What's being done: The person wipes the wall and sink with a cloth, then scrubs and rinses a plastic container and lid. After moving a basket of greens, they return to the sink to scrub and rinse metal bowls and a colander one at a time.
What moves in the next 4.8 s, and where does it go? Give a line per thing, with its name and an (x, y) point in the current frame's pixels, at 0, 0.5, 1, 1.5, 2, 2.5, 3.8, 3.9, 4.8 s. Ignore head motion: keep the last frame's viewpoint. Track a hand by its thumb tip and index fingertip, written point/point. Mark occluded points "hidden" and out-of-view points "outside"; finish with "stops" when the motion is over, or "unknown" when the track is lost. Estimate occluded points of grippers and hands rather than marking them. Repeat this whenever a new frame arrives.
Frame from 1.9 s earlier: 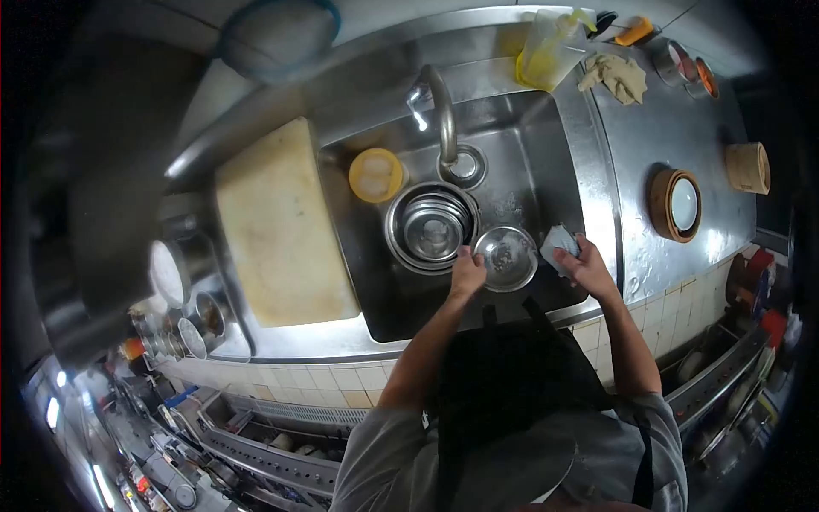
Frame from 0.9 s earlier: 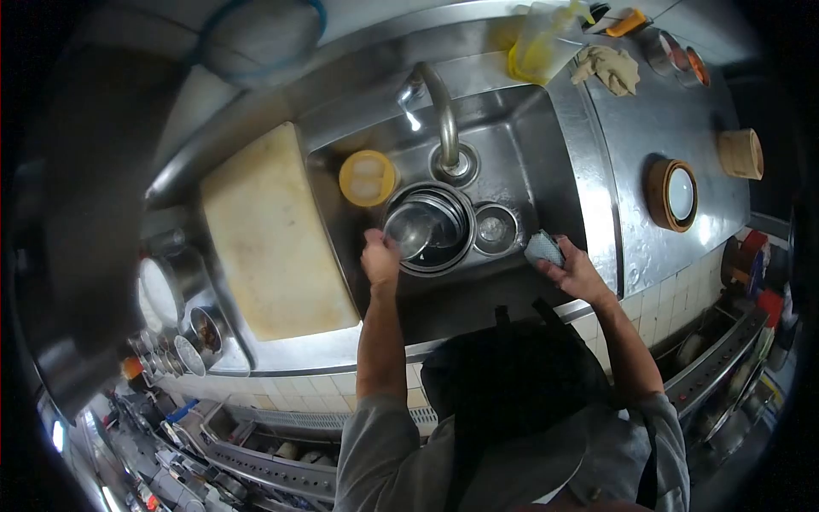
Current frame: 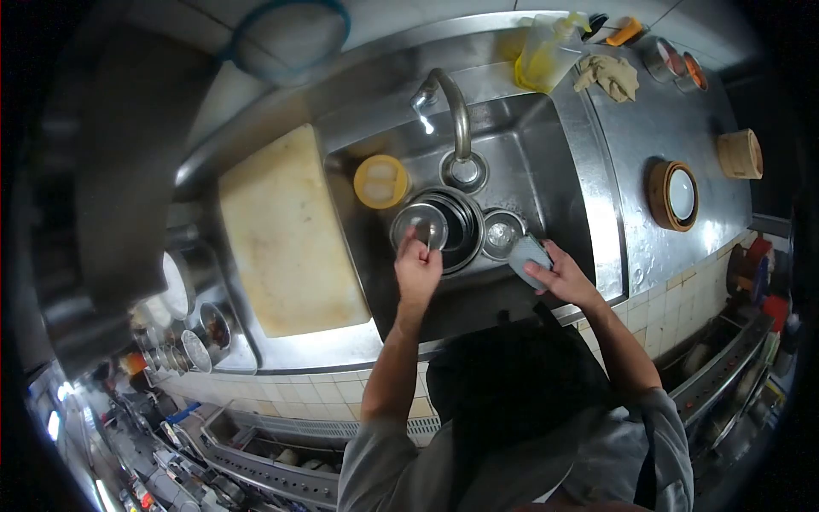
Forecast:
grey-green scouring pad: (529, 260) (529, 230) (529, 196) (528, 200) (534, 268) (563, 246) hidden hidden (535, 203)
small steel bowl: (418, 229) (493, 216) (524, 248) (504, 248) (510, 223) (500, 259) hidden hidden hidden
small steel bowl: hidden (429, 236) (429, 236) (429, 236) (429, 236) (429, 236) (497, 226) (492, 223) (496, 232)
left hand: (430, 248)/(424, 259) (466, 244)/(459, 209) (511, 292)/(507, 270) (534, 288)/(539, 242) (481, 228)/(480, 215) (480, 256)/(474, 256) (502, 265)/(495, 266) (493, 256)/(489, 238) (515, 283)/(524, 248)
right hand: (527, 265)/(528, 250) (487, 245)/(483, 214) (531, 201)/(518, 191) (524, 223)/(524, 202) (518, 242)/(514, 235) (558, 255)/(561, 244) (504, 243)/(493, 223) (492, 243)/(486, 224) (523, 225)/(523, 208)

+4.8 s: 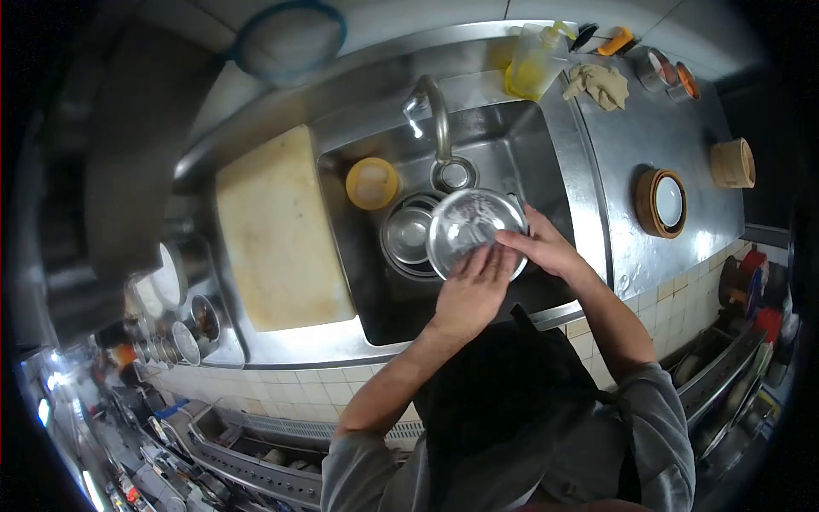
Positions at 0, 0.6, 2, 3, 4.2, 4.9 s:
grey-green scouring pad: (517, 206) hidden (524, 255) (453, 228) (531, 213) (523, 238)
small steel bowl: (477, 233) (480, 213) (500, 240) (500, 240) (500, 240) hidden
small steel bowl: (411, 234) (411, 234) (422, 245) (449, 234) (455, 237) (487, 248)
left hand: (494, 282)/(503, 248) (457, 221)/(454, 212) (434, 261)/(423, 235) (468, 249)/(472, 242) (445, 234)/(438, 212) (471, 236)/(466, 222)
right hand: (504, 227)/(506, 211) (498, 225)/(498, 210) (522, 268)/(529, 250) (462, 236)/(456, 208) (527, 221)/(528, 209) (503, 237)/(501, 228)

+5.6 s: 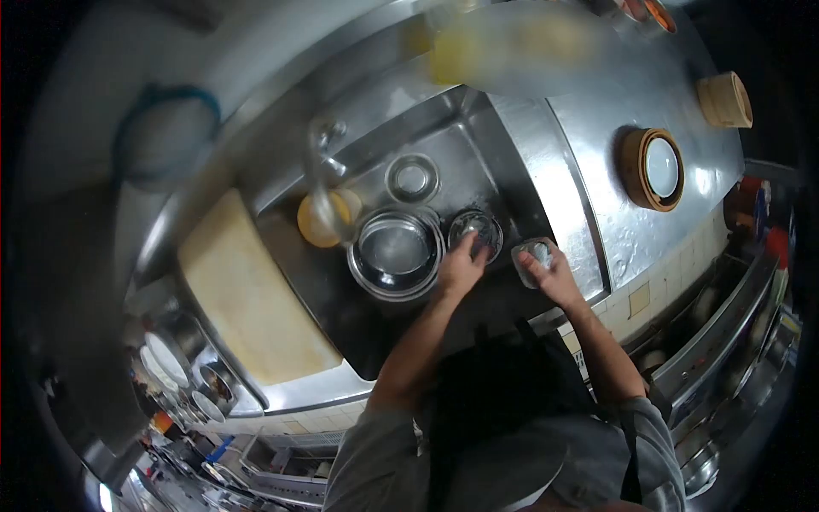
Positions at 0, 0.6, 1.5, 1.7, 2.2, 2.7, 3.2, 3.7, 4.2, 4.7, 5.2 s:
grey-green scouring pad: (532, 260) (514, 251) (510, 250) (507, 253) (498, 263) (437, 282) (460, 283) (506, 283) (500, 268) (411, 285) (398, 278)
small steel bowl: (412, 178) (430, 179) (479, 211) (468, 232) (409, 257) (462, 273) (468, 247) (475, 240) stops
medium steel bowl: (394, 244) (394, 244) (394, 244) (394, 244) (394, 244) (394, 244) (394, 244) (400, 244) (387, 245) (427, 255) (429, 254)
left hand: (482, 245)/(472, 232) (433, 184)/(403, 172) (502, 236)/(502, 226) (493, 283)/(494, 253) (389, 279)/(383, 256) (422, 291)/(430, 272) (434, 253)/(442, 251) (377, 235)/(365, 221) (360, 253)/(356, 248) (386, 282)/(365, 251) (390, 293)/(372, 265)
right hand: (521, 255)/(524, 248) (506, 250)/(512, 243) (513, 215)/(506, 217) (488, 237)/(487, 221) (486, 266)/(490, 245) (451, 296)/(434, 276) (462, 294)/(460, 273) (505, 288)/(507, 271) (496, 272)/(506, 259) (430, 306)/(416, 279) (415, 285)/(401, 269)

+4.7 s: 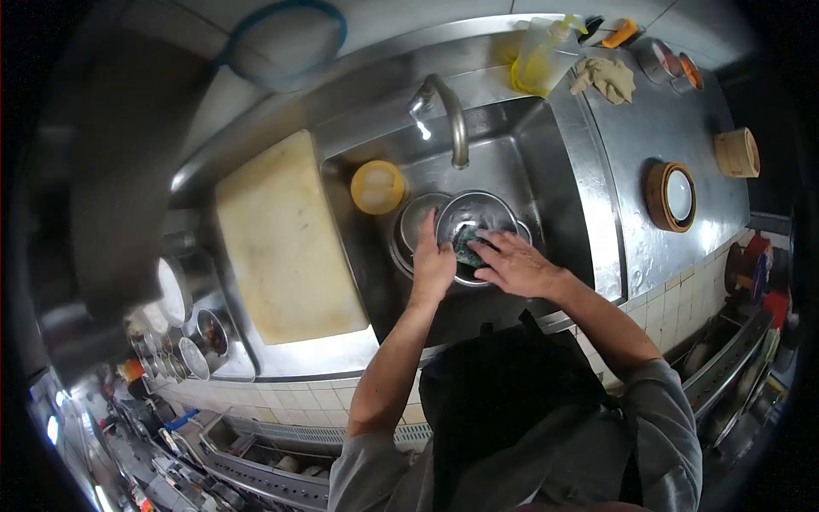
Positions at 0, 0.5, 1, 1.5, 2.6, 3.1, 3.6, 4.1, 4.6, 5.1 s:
grey-green scouring pad: (470, 248) (458, 240) (488, 227) (539, 238) (526, 258) (556, 246) (543, 240) (497, 231) (492, 241) (514, 259)
medium steel bowl: (476, 236) (478, 235) (469, 233) (446, 227) (505, 190) (496, 182) stops
steel mixing bowl: (422, 223) (422, 223) (422, 223) (422, 223) (422, 223) (432, 225) (439, 225) (425, 229) (463, 226) (462, 224)
left hand: (444, 243)/(429, 212) (449, 252)/(435, 225) (440, 224)/(449, 217) (427, 226)/(431, 211) (529, 195)/(519, 191) (465, 241)/(450, 223) (459, 237)/(442, 242) (439, 234)/(428, 239) (483, 258)/(483, 250) (497, 260)/(494, 238)
right hand: (483, 271)/(476, 242) (472, 250)/(464, 232) (459, 260)/(465, 233) (525, 220)/(523, 216) (535, 232)/(520, 228) (565, 229)/(552, 222) (543, 226)/(536, 215) (494, 236)/(491, 211) (473, 237)/(466, 212) (508, 234)/(501, 221)

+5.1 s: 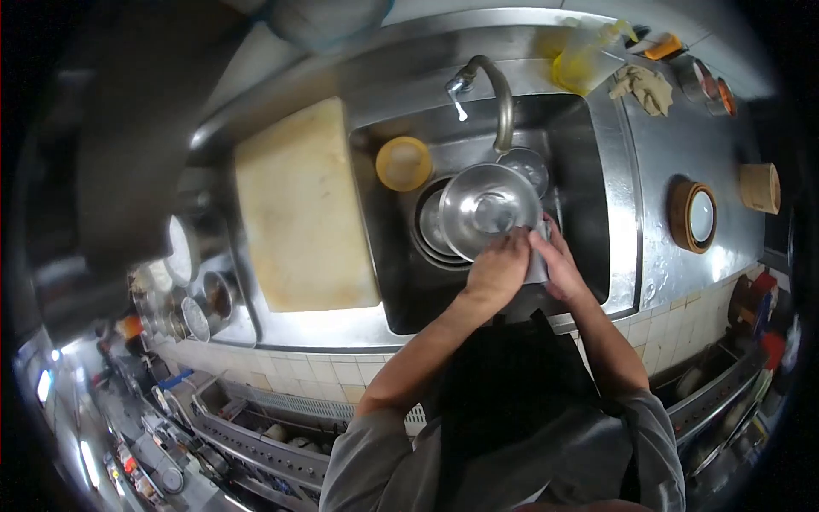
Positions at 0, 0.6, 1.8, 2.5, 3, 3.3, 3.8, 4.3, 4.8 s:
grey-green scouring pad: (537, 253) (589, 228) (545, 238) (557, 243) (539, 193) (531, 230) (571, 217) (533, 213) (509, 247)
steel mixing bowl: (489, 211) (492, 225) (524, 221) (524, 162) stops
steel mixing bowl: (435, 223) (435, 223) (435, 223) (455, 214) (517, 219) (491, 206) (529, 236) (520, 225) (525, 224)
left hand: (520, 253)/(520, 230) (472, 234)/(454, 202) (502, 212)/(503, 221) (475, 243)/(465, 241) (530, 257)/(529, 252) (528, 248)/(523, 231) (519, 255)/(498, 200) (494, 222)/(478, 198) (506, 221)/(496, 201)
right hand: (536, 228)/(529, 214) (561, 226)/(568, 206) (548, 252)/(552, 236) (560, 259)/(558, 230) (536, 215)/(530, 183) (533, 228)/(515, 221) (557, 225)/(566, 211) (539, 238)/(551, 190) (518, 260)/(510, 230)

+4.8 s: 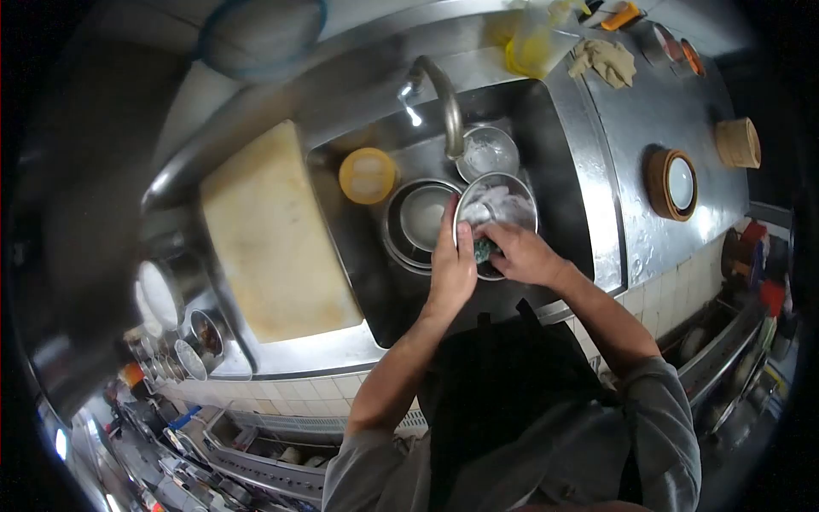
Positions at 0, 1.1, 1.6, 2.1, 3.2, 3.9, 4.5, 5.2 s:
grey-green scouring pad: (482, 248) (528, 242) (460, 229) (509, 230) (469, 220) (542, 215) (542, 234) (520, 215)
steel mixing bowl: (495, 223) (486, 150) (486, 150) (486, 150) (486, 150) (486, 150) (486, 150) hidden
steel mixing bowl: (426, 218) (428, 213) (445, 211) (451, 209) (495, 230) (487, 230) (495, 164) (487, 144)
left hand: (473, 225)/(461, 204) (445, 245)/(440, 239) (454, 228)/(454, 222) (501, 250)/(494, 217) (462, 235)/(451, 207) (428, 242)/(459, 224) (503, 214)/(509, 191) (448, 251)/(442, 246)
right hand: (493, 260)/(481, 231) (537, 257)/(532, 232) (477, 244)/(469, 200) (517, 217)/(496, 211) (478, 259)/(478, 210) (523, 212)/(507, 210) (553, 221)/(534, 224) (518, 226)/(519, 203)

